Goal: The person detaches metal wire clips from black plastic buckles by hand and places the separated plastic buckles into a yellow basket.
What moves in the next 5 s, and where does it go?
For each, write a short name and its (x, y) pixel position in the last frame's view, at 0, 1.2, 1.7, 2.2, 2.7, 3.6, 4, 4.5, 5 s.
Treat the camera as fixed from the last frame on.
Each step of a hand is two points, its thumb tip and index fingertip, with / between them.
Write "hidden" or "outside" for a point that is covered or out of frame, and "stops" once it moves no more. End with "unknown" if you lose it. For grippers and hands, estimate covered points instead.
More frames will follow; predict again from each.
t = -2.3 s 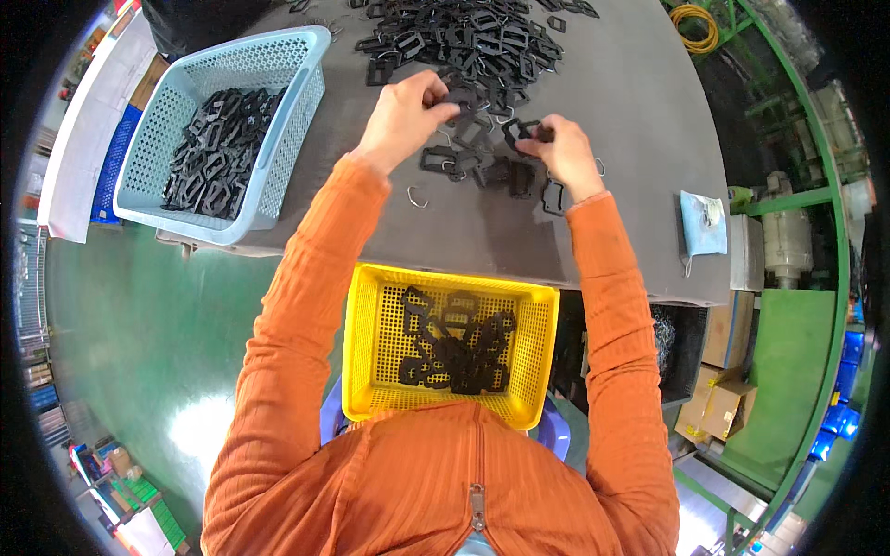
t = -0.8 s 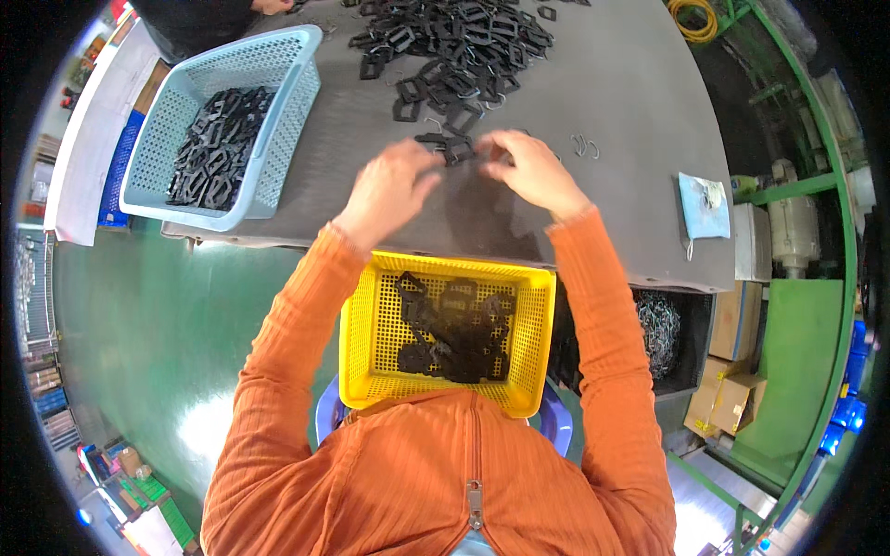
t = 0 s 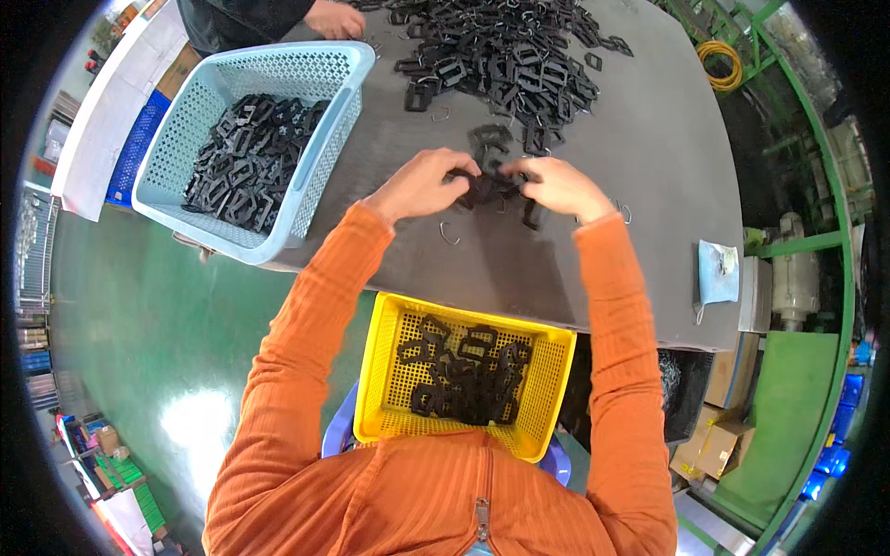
black plastic buckle: hidden (502, 250) (502, 250) (502, 250) (502, 250) (502, 250) (484, 238) (371, 220) (352, 217)
black plastic buckle: hidden (460, 174) (460, 169) (460, 164) (492, 273) hidden hidden hidden hidden
black plastic buckle: hidden (523, 187) (528, 190) (581, 182) (526, 189) hidden hidden hidden hidden
bunch of metal wire clips: hidden hidden hidden hidden hidden (624, 211) (498, 184) (506, 190) (514, 196)
left hand: (459, 182)/(468, 173) (494, 350)/(497, 327) (493, 152)/(477, 126) (483, 170)/(457, 151) (496, 294)/(485, 251) (517, 228)/(516, 186) (468, 237)/(469, 229) (348, 205)/(361, 218) (333, 204)/(348, 214)
right hand: (526, 184)/(509, 165) (534, 213)/(542, 194) (522, 204)/(537, 175) (583, 176)/(585, 161) (523, 195)/(546, 185) (611, 207)/(634, 187) (505, 196)/(508, 164) (436, 149)/(444, 115) (403, 205)/(408, 171)

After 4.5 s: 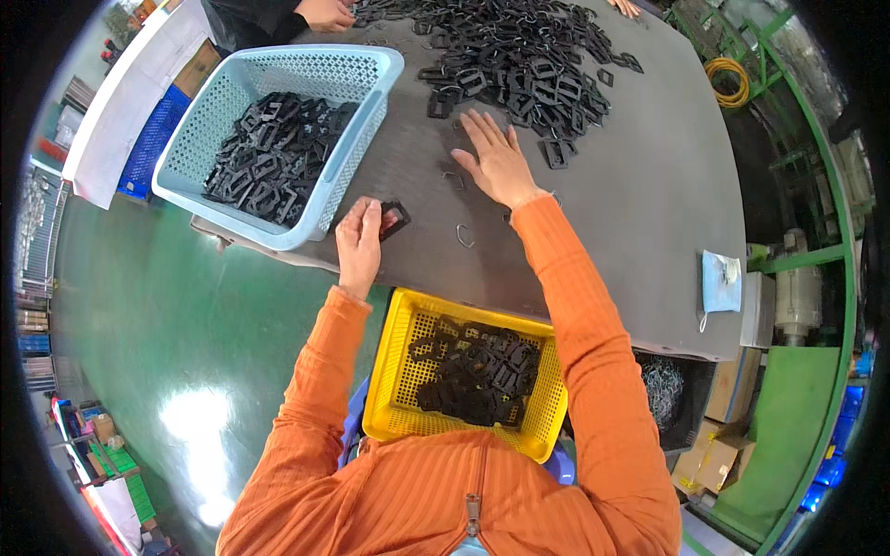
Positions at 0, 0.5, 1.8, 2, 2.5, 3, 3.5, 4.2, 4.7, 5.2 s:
black plastic buckle: (392, 218) (374, 214) hidden hidden hidden hidden hidden hidden hidden hidden
bunch of black buckles with wire clips: (535, 83) (535, 83) (535, 83) (534, 81) (546, 98) (557, 169) (555, 161) (566, 169) stops
left hand: (371, 202)/(382, 216) (357, 200)/(371, 211) (494, 203)/(501, 202) (499, 208)/(506, 207) (500, 203)/(505, 202) (496, 194)/(502, 191) (556, 238)/(575, 222) (490, 156)/(505, 151) (570, 128)/(567, 123) (592, 53)/(594, 50)
right hand: (457, 155)/(465, 123) (423, 206)/(429, 174) (532, 125)/(545, 85) (494, 77)/(517, 41) (541, 137)/(526, 120) (604, 205)/(598, 203) (579, 128)/(565, 114) (630, 178)/(627, 175) (637, 216)/(636, 207) (578, 171)/(580, 159)

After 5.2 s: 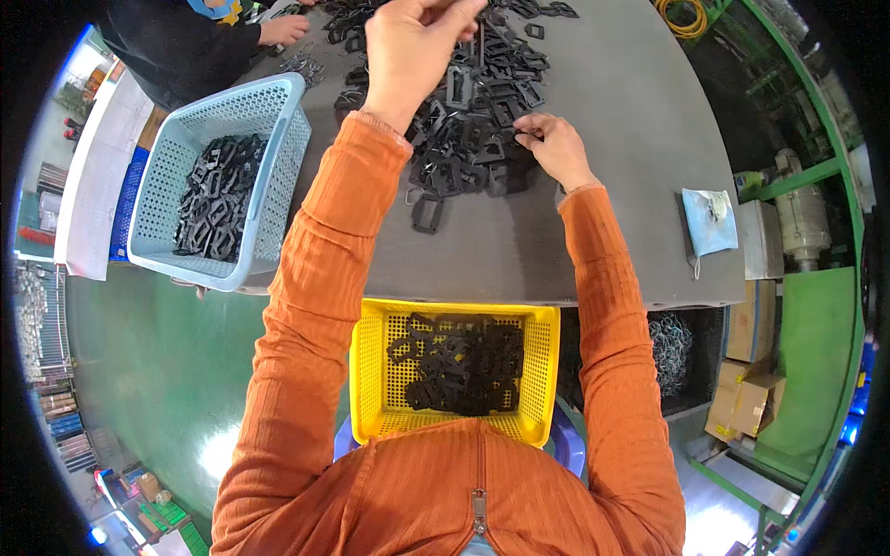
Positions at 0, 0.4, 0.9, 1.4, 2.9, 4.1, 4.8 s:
black plastic buckle: hidden hidden hidden hidden hidden (558, 128) (602, 218)
left hand: (476, 8)/(480, 4) (462, 88)/(458, 91) (397, 132)/(395, 128) (456, 155)/(456, 148) (576, 126)/(578, 121) (496, 242)/(514, 228) (533, 122)/(533, 117)
right hand: (522, 136)/(522, 123) (534, 145)/(528, 130) (490, 127)/(500, 110) (536, 115)/(548, 119) (617, 177)/(614, 172) (558, 133)/(567, 112) (585, 221)/(602, 204)

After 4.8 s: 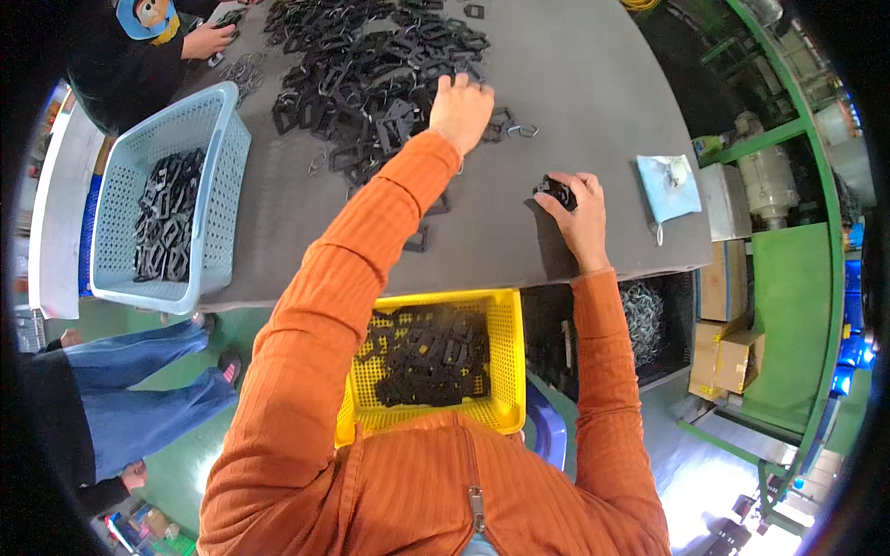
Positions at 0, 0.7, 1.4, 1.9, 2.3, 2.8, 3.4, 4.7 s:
left hand: (479, 100)/(478, 96) (382, 163)/(376, 144) (320, 130)/(333, 120) (367, 140)/(364, 133) (368, 116)/(371, 112) (330, 103)/(344, 102) (454, 91)/(449, 88) (387, 149)/(383, 142)
right hand: (540, 196)/(556, 178) (438, 168)/(441, 162) (441, 119)/(447, 113) (479, 109)/(487, 101) (485, 114)/(483, 116) (446, 113)/(444, 103) (509, 159)/(509, 154) (526, 149)/(518, 145)

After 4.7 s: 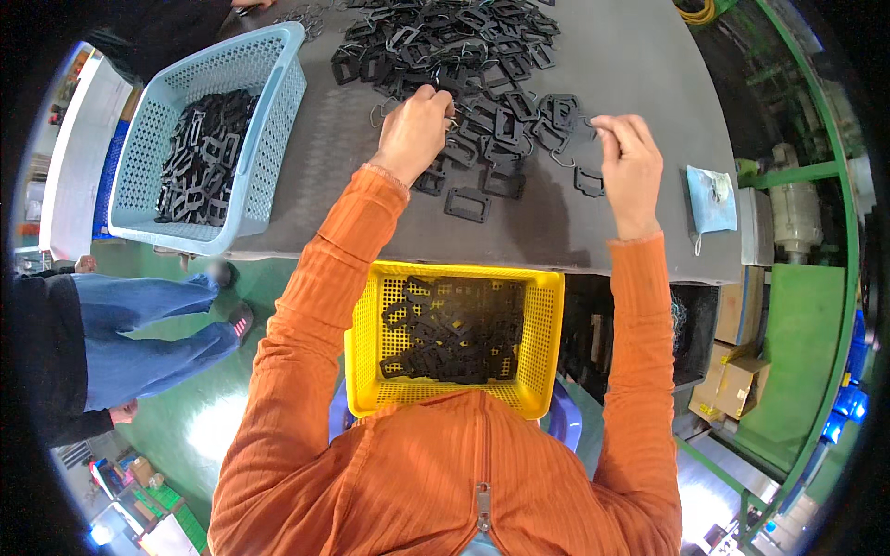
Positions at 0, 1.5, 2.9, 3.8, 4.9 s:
black plastic buckle: hidden (608, 142) (569, 96) hidden hidden
left hand: (448, 116)/(444, 108) (506, 100)/(508, 96) (513, 56)/(509, 69) (467, 180)/(457, 160) (405, 131)/(408, 126)
right hand: (590, 137)/(582, 132) (609, 161)/(612, 140) (570, 116)/(570, 83) (514, 184)/(531, 167) (592, 132)/(593, 132)

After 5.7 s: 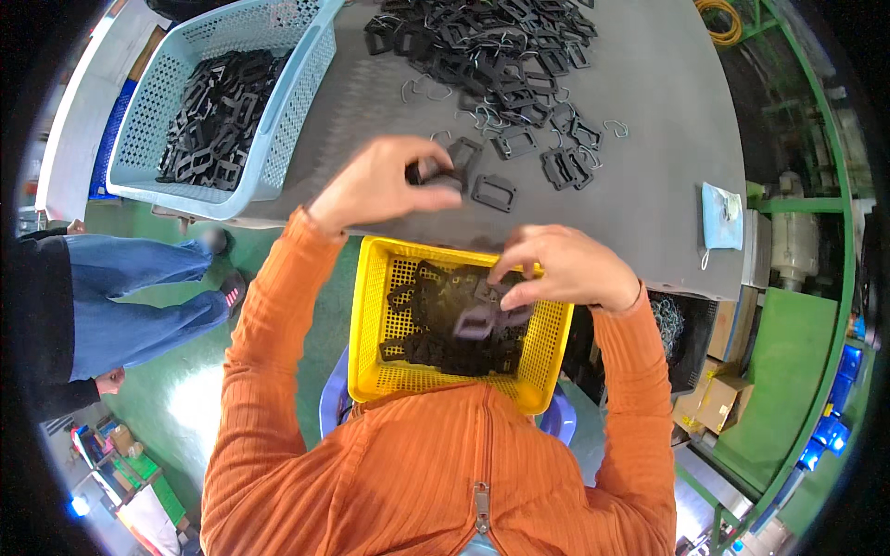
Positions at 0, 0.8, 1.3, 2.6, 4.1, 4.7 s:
black plastic buckle: hidden hidden hidden (576, 173) (528, 143) (522, 142)
bunch of metal wire clips: hidden hidden (495, 129) (495, 129) (663, 186) (698, 226)
left hand: (446, 205)/(443, 171) (482, 167)/(470, 140) (490, 196)/(497, 168) (535, 228)/(539, 209) (525, 116)/(532, 132) (517, 111)/(522, 128)
right hand: (518, 276)/(512, 258) (610, 131)/(599, 136) (552, 174)/(572, 164) (512, 359)/(514, 358) (639, 172)/(639, 158) (676, 195)/(678, 182)

